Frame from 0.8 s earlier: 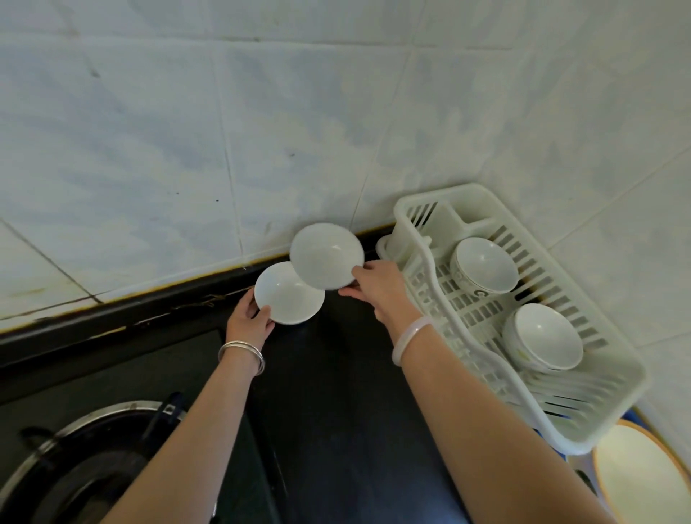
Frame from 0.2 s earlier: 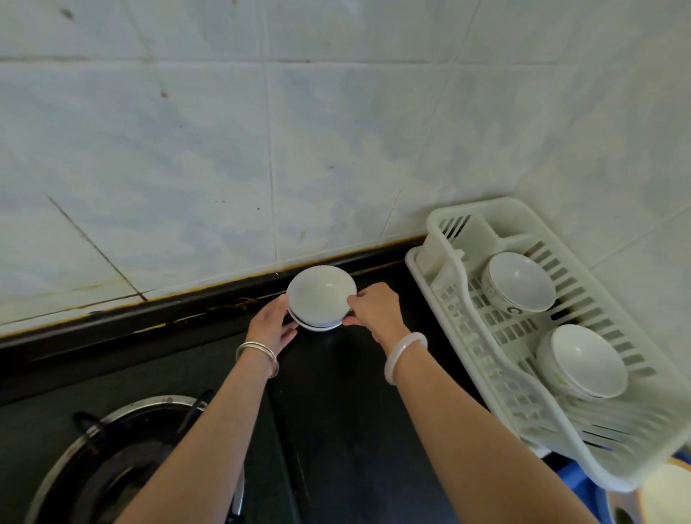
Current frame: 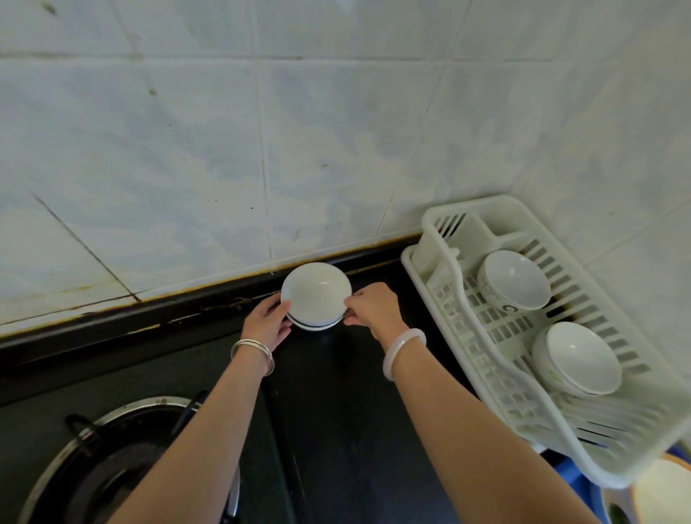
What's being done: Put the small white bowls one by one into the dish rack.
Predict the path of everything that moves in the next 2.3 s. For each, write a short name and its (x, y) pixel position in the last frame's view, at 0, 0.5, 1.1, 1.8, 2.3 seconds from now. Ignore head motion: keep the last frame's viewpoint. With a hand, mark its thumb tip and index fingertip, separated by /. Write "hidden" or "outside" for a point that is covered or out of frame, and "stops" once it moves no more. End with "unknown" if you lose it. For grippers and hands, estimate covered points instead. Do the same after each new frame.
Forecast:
small white bowl: (316, 293) (325, 295) (517, 287) (518, 330) (508, 332)
small white bowl: (315, 304) (324, 305) (512, 299) (512, 336) (503, 338)
left hand: (289, 302)/(283, 293) (298, 306)/(293, 285) (480, 288)/(477, 264) (485, 313)/(499, 306) (489, 312)/(486, 306)
right hand: (344, 306)/(348, 304) (352, 288)/(353, 285) (565, 287)/(548, 292) (547, 348)/(535, 352) (528, 359)/(526, 358)

